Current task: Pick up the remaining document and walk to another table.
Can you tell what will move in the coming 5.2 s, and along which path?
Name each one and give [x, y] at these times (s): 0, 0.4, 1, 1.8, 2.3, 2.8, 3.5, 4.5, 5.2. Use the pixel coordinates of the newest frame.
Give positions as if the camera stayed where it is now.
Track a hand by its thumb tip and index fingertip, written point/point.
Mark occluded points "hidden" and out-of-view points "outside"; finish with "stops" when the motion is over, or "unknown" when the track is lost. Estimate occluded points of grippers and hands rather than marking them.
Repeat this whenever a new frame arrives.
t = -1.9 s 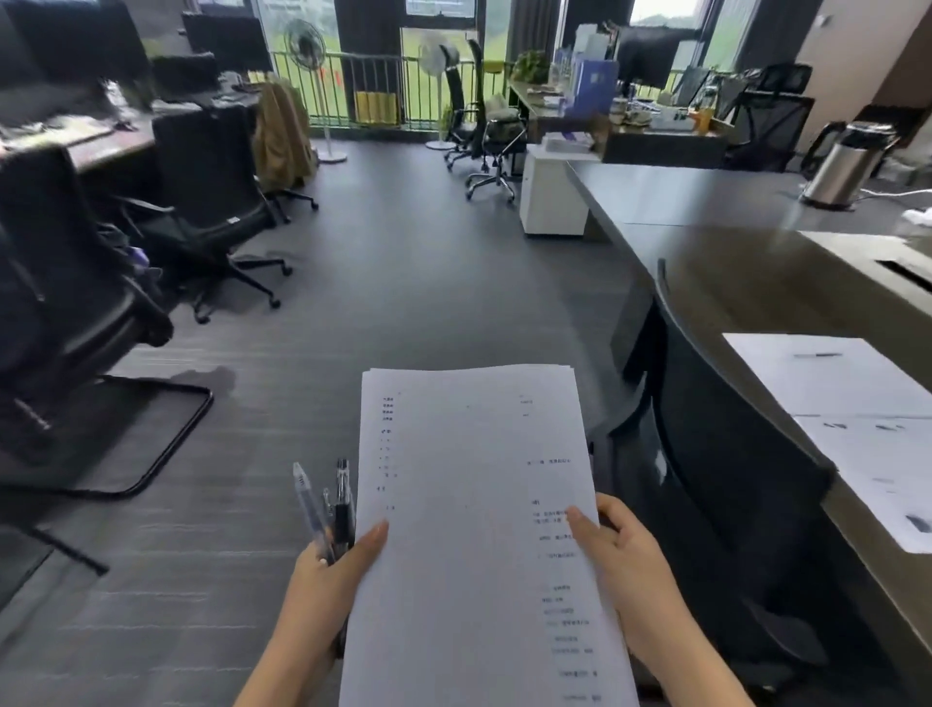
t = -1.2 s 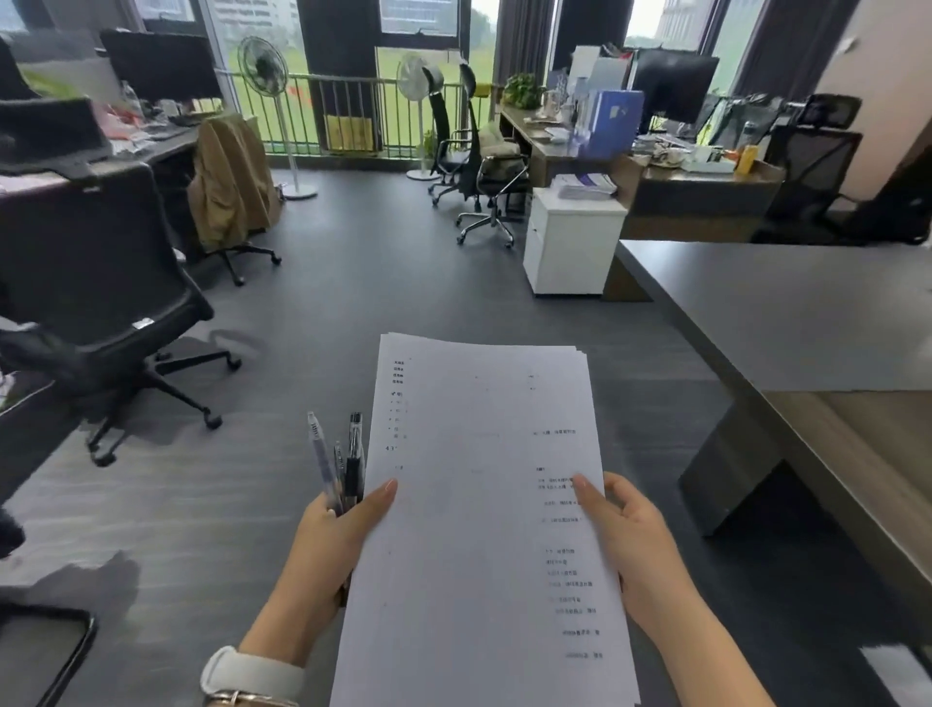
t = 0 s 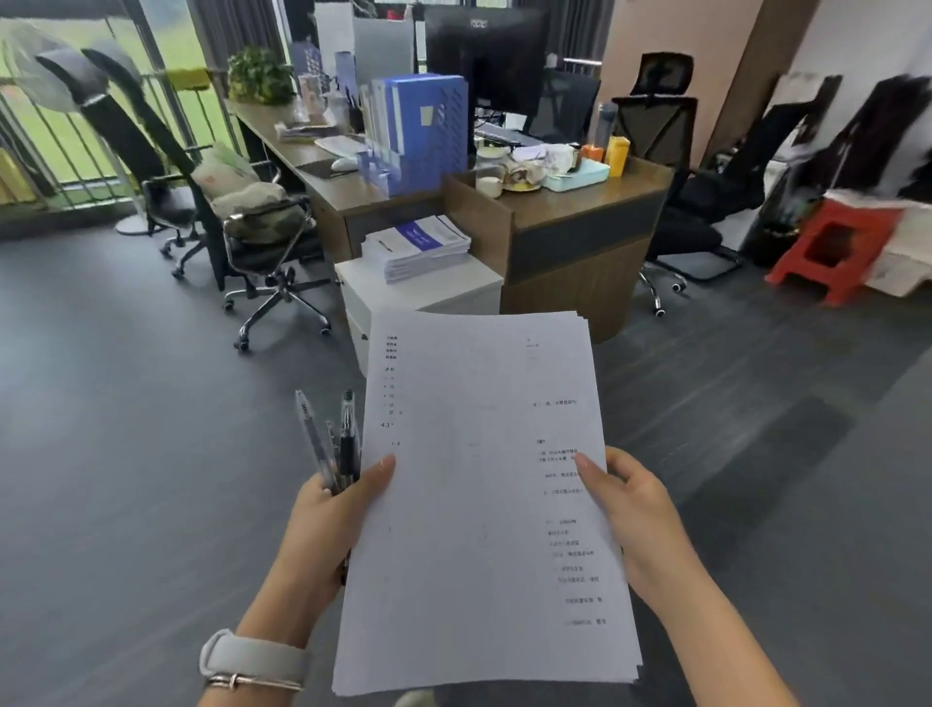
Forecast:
stack of papers: [485, 493] [558, 304] [715, 206] [922, 173] outside outside outside hidden hidden
bunch of pens: [333, 445] [481, 260] [670, 175] [882, 153] outside outside outside hidden hidden
left hand: [389, 459]/[398, 459] [507, 277]/[512, 277] [683, 190]/[686, 188] [893, 165]/[897, 164] outside outside outside unknown
right hand: [572, 456]/[563, 455] [616, 284]/[610, 288] [761, 202]/[756, 206] outside outside outside outside unknown

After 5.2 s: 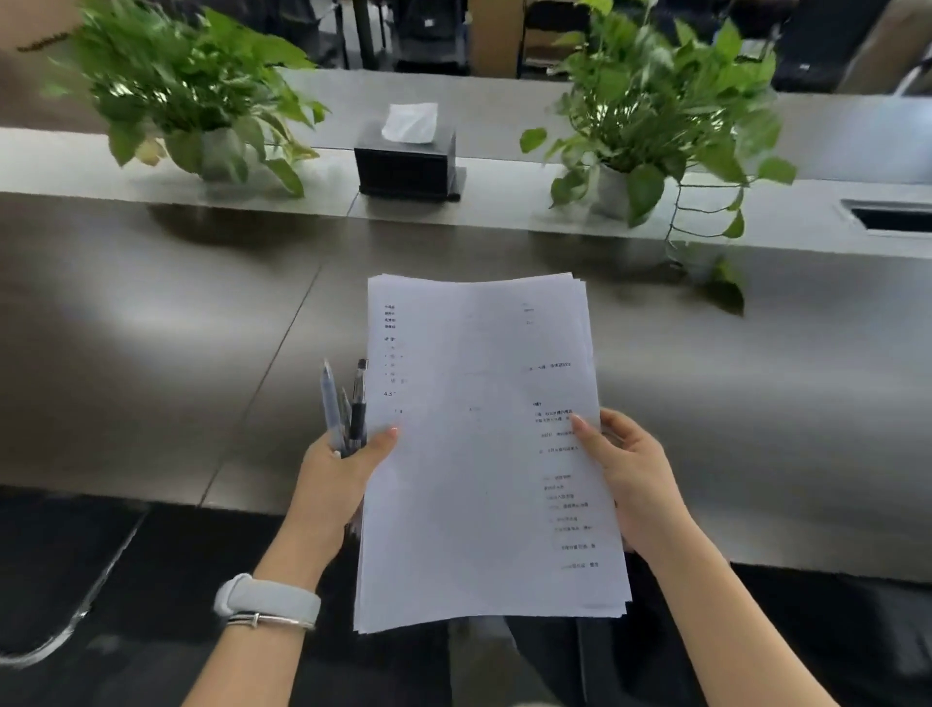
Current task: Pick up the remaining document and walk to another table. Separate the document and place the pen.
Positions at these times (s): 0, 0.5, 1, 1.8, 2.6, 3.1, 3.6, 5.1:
stack of papers: [486, 445] [489, 402] [485, 415] [437, 375] stops
bunch of pens: [347, 411] [412, 342] [403, 346] [430, 331] [758, 368] [804, 391] [642, 359] [468, 347]
printed sheet: hidden hidden hidden [522, 412] [806, 469] [853, 471] [897, 460] [884, 455]
left hand: [394, 431]/[394, 424] [437, 357]/[435, 347] [420, 357]/[417, 362] [446, 343]/[441, 344] [770, 390]/[782, 384] [811, 412]/[831, 408] [660, 366]/[659, 370] [484, 353]/[482, 354]
right hand: [569, 415]/[565, 413] [544, 352]/[549, 359] [544, 359]/[535, 364] [588, 349]/[583, 353] [927, 403]/[929, 405] [871, 405]/[882, 389] [854, 381]/[883, 377] [617, 351]/[611, 352]

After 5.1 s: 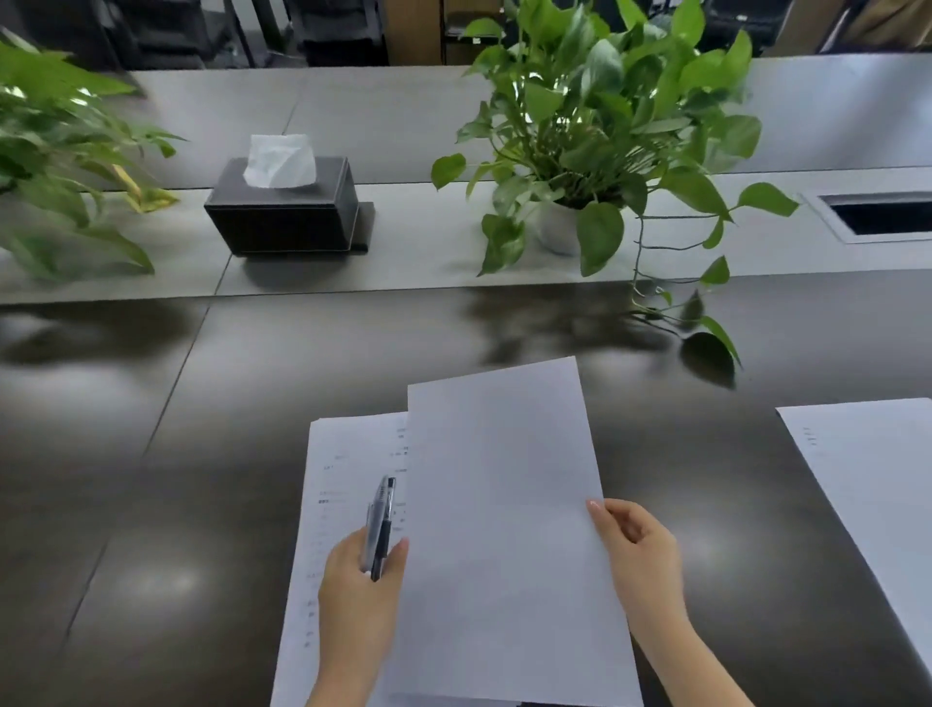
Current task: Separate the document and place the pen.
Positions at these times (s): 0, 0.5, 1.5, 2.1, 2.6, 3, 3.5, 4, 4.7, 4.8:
stack of papers: [349, 525] [349, 525] [349, 525] [349, 525] [349, 525] [349, 525] [349, 525] [405, 561] [412, 566] [403, 570]
bunch of pens: [379, 531] [637, 535] [726, 625] [715, 620] [678, 551] [604, 560] [345, 547] [274, 563] [280, 579] [262, 608]
blank white sheet: [507, 539] [720, 558] [758, 560] [751, 559] [763, 549] stops
clear pen with pink end: hidden hidden hidden hidden [733, 583] [732, 582] [717, 547] [700, 552] stops
left hand: [403, 535]/[399, 538] [648, 543]/[619, 512] [723, 600]/[684, 565] [716, 602]/[680, 578] [714, 554]/[736, 533] [633, 551]/[655, 553] [394, 552]/[390, 568] [305, 581]/[304, 594] [297, 589]/[296, 601] [286, 613]/[276, 628]
right hand: [590, 504]/[582, 508] [804, 519]/[800, 518] [814, 575]/[823, 524] [815, 565]/[827, 519] [720, 552]/[712, 554] [707, 559]/[698, 553] [704, 544]/[706, 538] [512, 548]/[533, 522] [450, 535]/[470, 518] [437, 534]/[448, 511]

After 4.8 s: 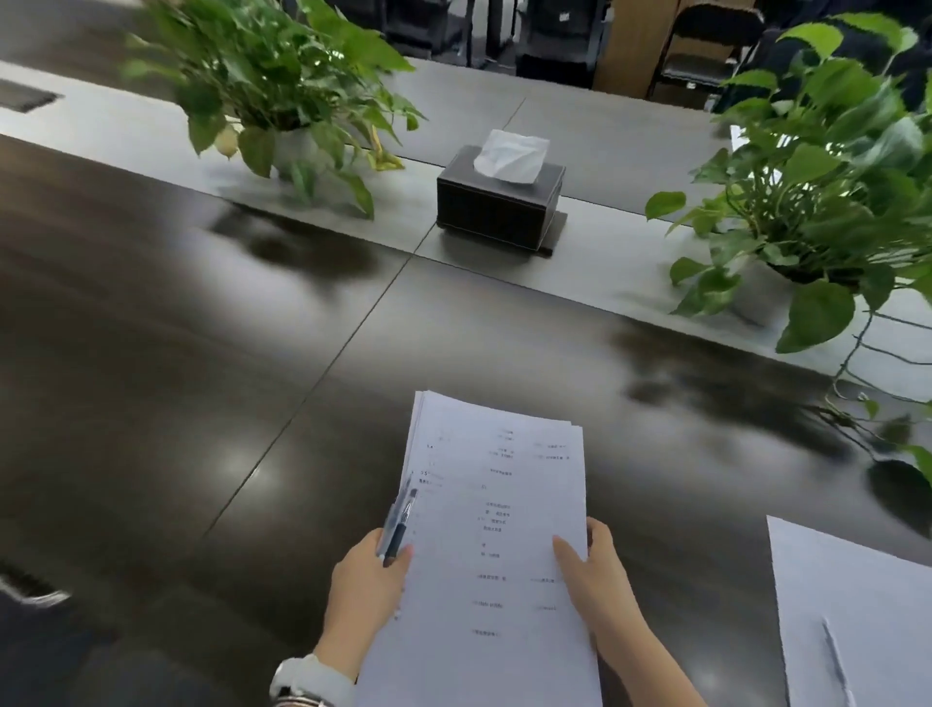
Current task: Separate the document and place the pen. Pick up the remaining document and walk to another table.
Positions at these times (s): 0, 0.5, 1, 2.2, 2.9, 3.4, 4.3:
stack of papers: [491, 554] outside outside outside outside outside outside
bunch of pens: [398, 525] outside hidden outside outside outside outside
left hand: [410, 539]/[408, 546] outside unknown
right hand: [558, 535]/[569, 520] [203, 657]/[203, 664] outside outside outside outside outside

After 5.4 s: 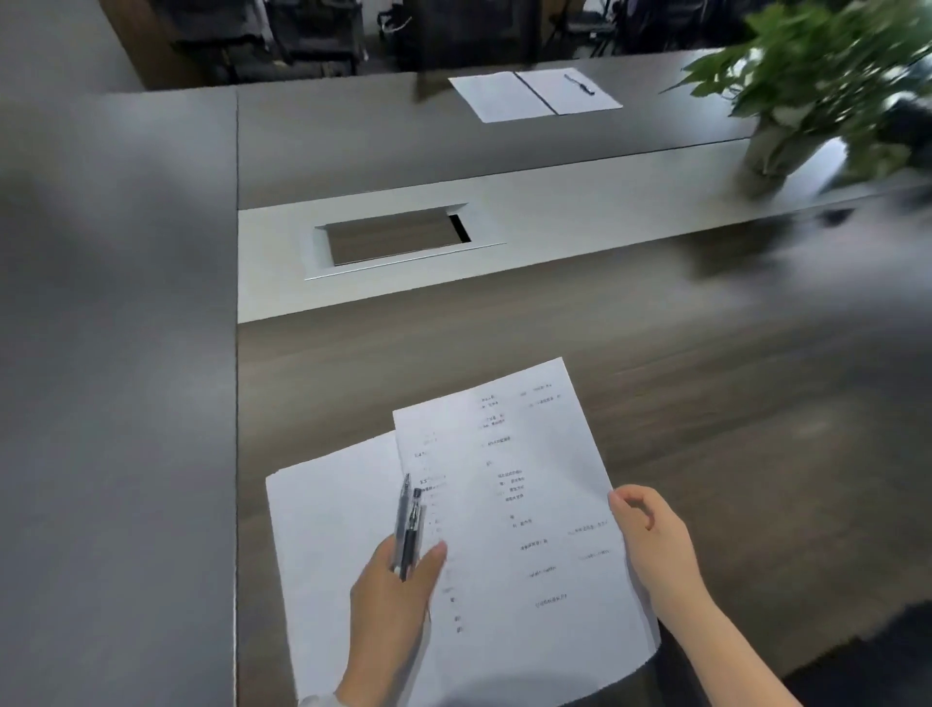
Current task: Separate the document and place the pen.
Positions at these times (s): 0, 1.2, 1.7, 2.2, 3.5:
stack of papers: [342, 561] [342, 561] [342, 561] [391, 568] [422, 507]
bunch of pens: [408, 532] [684, 438] [501, 518] [272, 619] [626, 535]
printed sheet: [521, 532] [813, 419] [796, 408] stops
left hand: [441, 539]/[431, 568] [698, 448]/[714, 455] unknown
right hand: [609, 493]/[605, 495] [790, 446]/[803, 418] [661, 443]/[667, 431] [469, 551]/[486, 531] [725, 435]/[733, 436]

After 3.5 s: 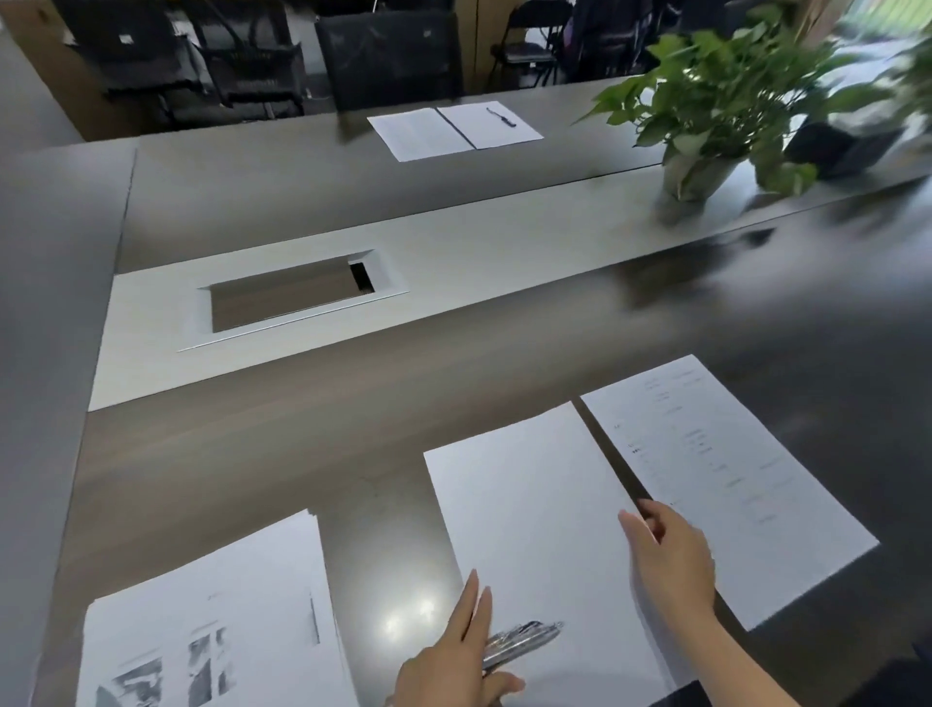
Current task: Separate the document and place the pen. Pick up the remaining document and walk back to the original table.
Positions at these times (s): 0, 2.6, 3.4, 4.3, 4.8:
stack of papers: [216, 627] [216, 627] outside outside hidden
bunch of pens: [517, 643] hidden outside outside outside
blank white sheet: [553, 561] [572, 562] stops
right hand: [626, 507]/[640, 503] [526, 566]/[537, 552] [302, 702]/[342, 682] outside unknown

